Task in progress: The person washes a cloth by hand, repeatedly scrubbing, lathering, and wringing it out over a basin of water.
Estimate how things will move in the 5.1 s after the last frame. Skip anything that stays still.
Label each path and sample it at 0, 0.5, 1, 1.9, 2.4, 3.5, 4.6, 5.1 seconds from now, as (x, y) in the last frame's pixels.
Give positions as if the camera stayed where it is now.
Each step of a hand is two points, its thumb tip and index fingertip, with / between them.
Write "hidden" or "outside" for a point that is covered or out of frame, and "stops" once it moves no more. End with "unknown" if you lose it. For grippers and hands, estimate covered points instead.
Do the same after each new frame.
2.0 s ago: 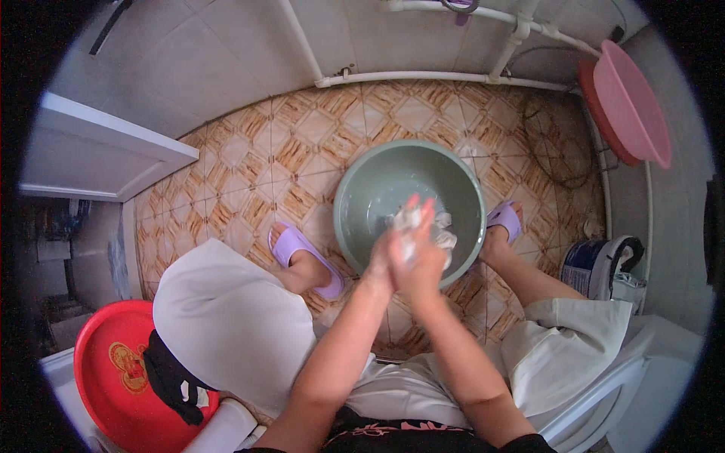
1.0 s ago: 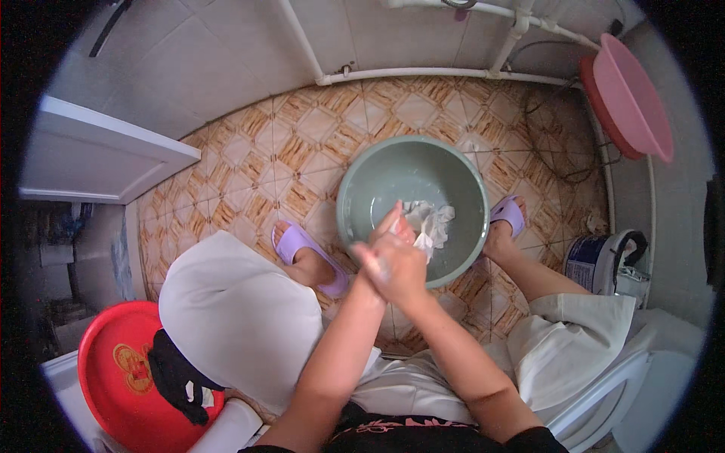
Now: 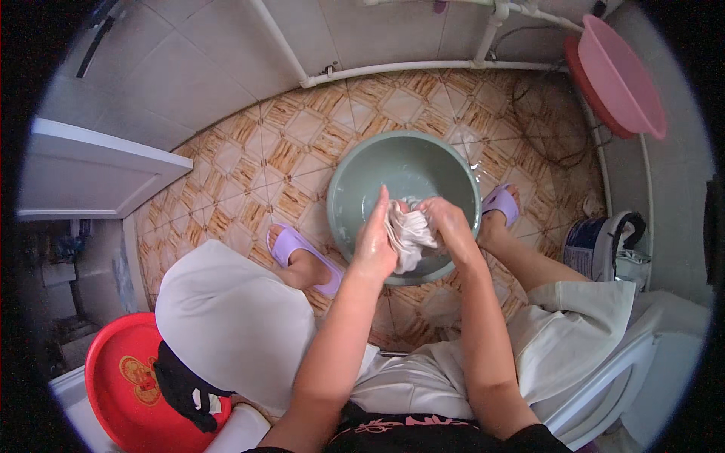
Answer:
wet white cloth: (409, 232) (448, 215) (458, 217) (413, 216) (419, 221) (411, 226) (414, 219) (424, 224)
left hand: (388, 192)/(405, 197) (391, 214)/(389, 216) (429, 233)/(425, 206) (397, 214)/(416, 200) (397, 212)/(416, 196) (387, 207)/(406, 211) (383, 204)/(383, 203) (418, 222)/(425, 214)
right hand: (423, 210)/(425, 214) (505, 182)/(495, 177) (499, 180)/(484, 177) (410, 206)/(422, 211) (406, 208)/(416, 214) (382, 238)/(391, 238) (450, 196)/(442, 208) (441, 190)/(446, 203)

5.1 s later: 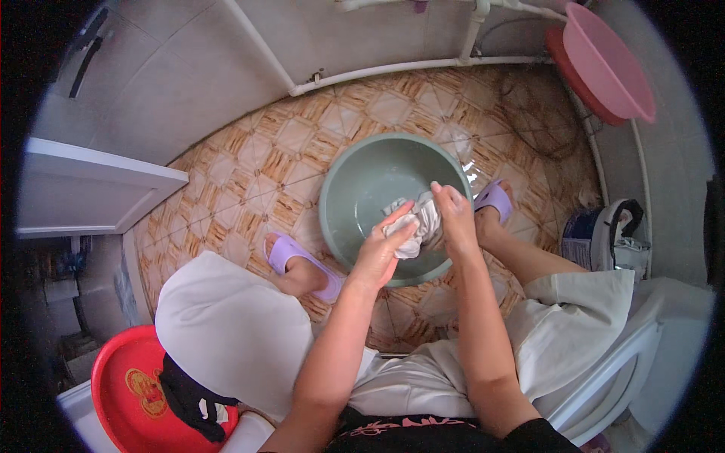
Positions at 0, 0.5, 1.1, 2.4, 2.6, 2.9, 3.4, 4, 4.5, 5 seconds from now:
wet white cloth: (415, 224) (409, 217) (407, 235) (414, 224) (405, 226) (390, 218) (404, 212) (405, 220) (414, 212) (423, 215)
left hand: (409, 223)/(416, 215) (376, 218)/(388, 228) (407, 225)/(414, 225) (397, 221)/(399, 210) (406, 228)/(404, 212) (356, 203)/(349, 187) (392, 218)/(408, 205) (395, 217)/(415, 204) (390, 216)/(410, 203) (387, 214)/(408, 204)
right hand: (430, 189)/(436, 202) (381, 222)/(391, 226) (419, 195)/(421, 203) (437, 207)/(432, 214) (414, 223)/(414, 222) (439, 214)/(436, 205) (406, 205)/(422, 198) (398, 211)/(405, 207) (397, 210)/(407, 212) (383, 222)/(390, 221)

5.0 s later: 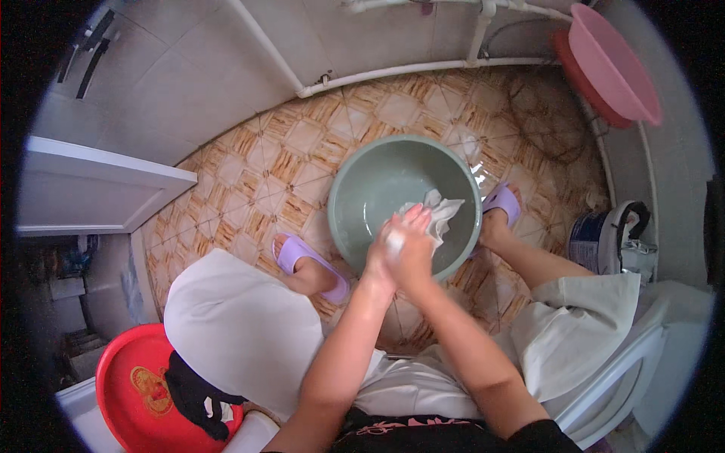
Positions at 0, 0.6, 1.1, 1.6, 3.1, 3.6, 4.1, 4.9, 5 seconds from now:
wet white cloth: (431, 217) (421, 221) (413, 224) (428, 218) (425, 226) (416, 221) (418, 226) (416, 240) (412, 240)
left hand: (395, 217)/(416, 207) (390, 207)/(400, 203) (389, 220)/(400, 220) (398, 220)/(411, 221) (408, 215)/(410, 207) (395, 218)/(413, 218) (397, 237)/(405, 239) (387, 208)/(407, 212) (383, 204)/(401, 210)
right hand: (391, 224)/(398, 223) (452, 183)/(451, 194) (371, 247)/(379, 248) (382, 239)/(384, 236) (452, 183)/(454, 201) (401, 222)/(410, 230) (378, 250)/(383, 253) (429, 200)/(425, 218) (436, 194)/(428, 215)

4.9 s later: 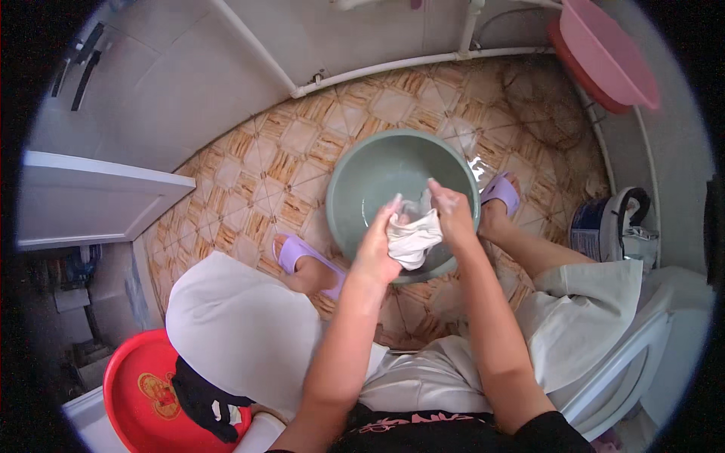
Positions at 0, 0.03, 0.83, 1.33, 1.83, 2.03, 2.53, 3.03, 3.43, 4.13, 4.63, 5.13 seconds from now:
wet white cloth: (412, 233) (409, 234) (409, 206) (380, 197) (395, 215) (402, 224) (395, 221) (406, 214) (403, 220) (376, 229) (388, 206) (399, 197)
left hand: (381, 202)/(402, 205) (376, 198)/(395, 203) (387, 206)/(411, 194) (337, 187)/(367, 164) (405, 229)/(405, 208) (391, 218)/(399, 206) (371, 221)/(390, 206) (387, 211)/(405, 201) (382, 208)/(401, 197) (326, 203)/(353, 233) (375, 199)/(401, 195) (396, 215)/(389, 198)
right hand: (423, 192)/(420, 211) (431, 185)/(424, 208) (407, 214)/(411, 220) (424, 215)/(419, 207) (394, 207)/(410, 211) (361, 244)/(375, 240) (354, 238)/(365, 239) (425, 188)/(432, 198) (359, 253)/(369, 250) (403, 252)/(394, 223) (363, 251)/(378, 242) (439, 192)/(430, 189)

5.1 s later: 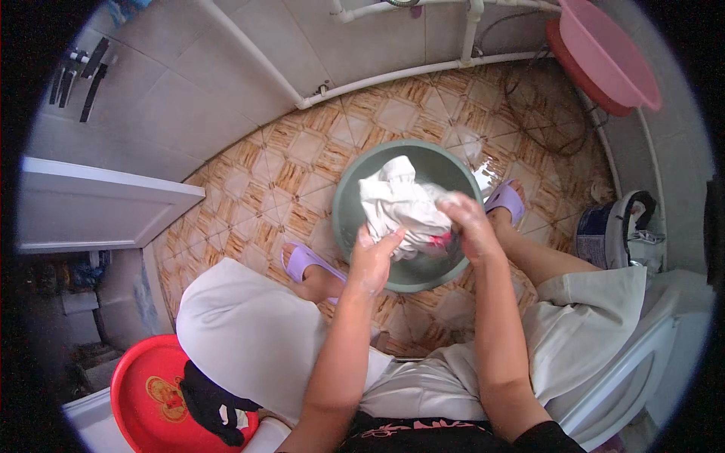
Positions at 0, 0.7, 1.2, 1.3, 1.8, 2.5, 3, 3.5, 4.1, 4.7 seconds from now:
wet white cloth: (403, 208) (415, 240) (423, 230) (418, 247) (417, 218) (421, 233) (422, 249) (417, 235) (420, 225) (393, 234)
left hand: (400, 226)/(394, 209) (400, 210)/(416, 223) (384, 238)/(402, 227) (410, 228)/(428, 223) (368, 202)/(375, 193) (406, 230)/(422, 229) (419, 225)/(430, 224) (345, 195)/(353, 209) (378, 226)/(354, 218) (410, 231)/(424, 219)
right hand: (442, 203)/(434, 200) (411, 228)/(416, 229) (377, 242)/(390, 245) (421, 209)/(424, 217) (495, 174)/(483, 188) (403, 229)/(411, 232) (430, 207)/(436, 211) (495, 176)/(480, 191) (477, 191)/(473, 201) (417, 203)/(424, 208)

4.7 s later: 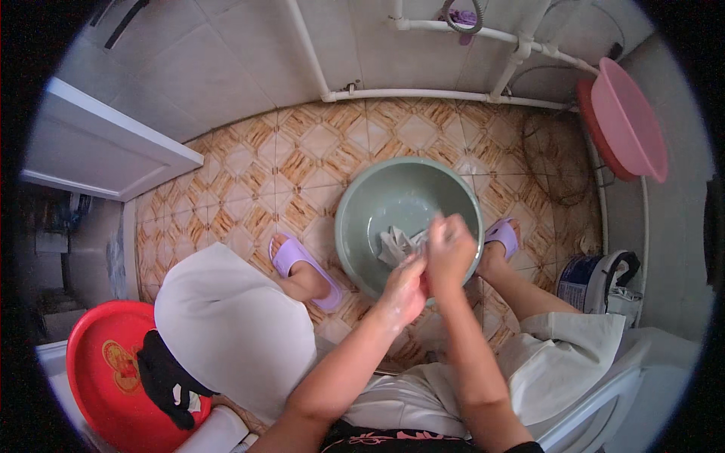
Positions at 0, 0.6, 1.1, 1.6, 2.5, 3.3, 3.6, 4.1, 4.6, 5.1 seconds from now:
wet white cloth: (402, 247) (436, 248) (420, 238) (446, 242) (431, 250) (407, 260) (418, 260) (419, 251) (430, 253) (423, 248)
left hand: (422, 248)/(435, 238) (407, 234)/(417, 233) (371, 207)/(367, 208) (405, 244)/(403, 226) (411, 243)/(409, 241) (395, 243)/(413, 240) (385, 248)/(403, 240) (399, 243)/(412, 238) (416, 235)/(427, 237) (412, 241)/(424, 239)
right hand: (432, 222)/(436, 228) (473, 209)/(473, 224) (474, 255)/(479, 227) (520, 217)/(512, 214) (477, 236)/(466, 230) (378, 266)/(393, 263) (384, 254)/(400, 252) (383, 260)/(392, 253) (450, 217)/(447, 226) (436, 227)/(436, 215)

